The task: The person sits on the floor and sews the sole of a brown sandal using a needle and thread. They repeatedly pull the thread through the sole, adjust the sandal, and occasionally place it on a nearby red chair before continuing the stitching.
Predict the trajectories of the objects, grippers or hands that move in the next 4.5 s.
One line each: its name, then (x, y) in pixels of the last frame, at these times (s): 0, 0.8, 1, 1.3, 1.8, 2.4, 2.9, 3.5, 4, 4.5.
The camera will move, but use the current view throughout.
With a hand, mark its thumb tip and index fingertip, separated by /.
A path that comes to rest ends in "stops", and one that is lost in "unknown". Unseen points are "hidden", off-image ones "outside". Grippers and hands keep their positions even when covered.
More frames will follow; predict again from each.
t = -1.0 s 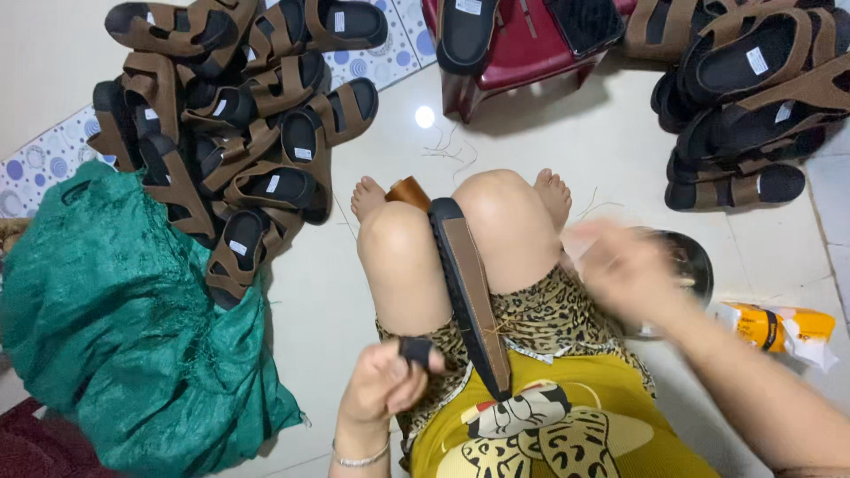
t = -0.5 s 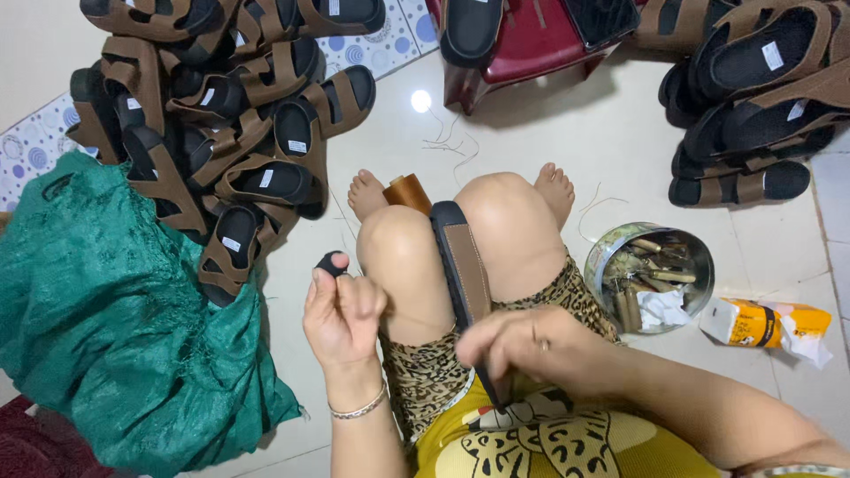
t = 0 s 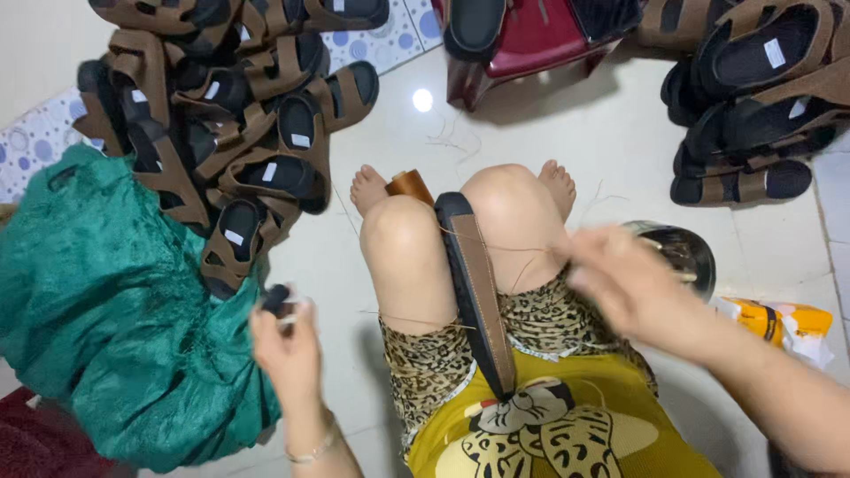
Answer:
sewing awl needle: hidden hidden hidden (507, 317) (581, 288) (561, 341) (509, 316) (529, 318) (550, 319) hidden
brown sewing thread: (511, 250) (509, 259) (509, 259) (507, 260) (504, 281) (521, 265) (517, 276) (531, 261) (530, 266) (528, 270)
left hand: (310, 304)/(292, 290) (491, 347)/(456, 282) (487, 351)/(449, 281) (435, 358)/(429, 363) (451, 334)/(442, 317) (421, 331)/(408, 299) (444, 325)/(429, 341) (441, 337)/(433, 353) (494, 366)/(451, 363) (392, 380)/(408, 364)
right hand: (577, 281)/(548, 237) (537, 354)/(503, 313) (494, 342)/(498, 314) (507, 329)/(495, 300) (590, 305)/(549, 287) (532, 365)/(532, 369) (513, 298)/(519, 307) (638, 223)/(625, 195) (517, 326)/(509, 341) (578, 226)/(563, 241)

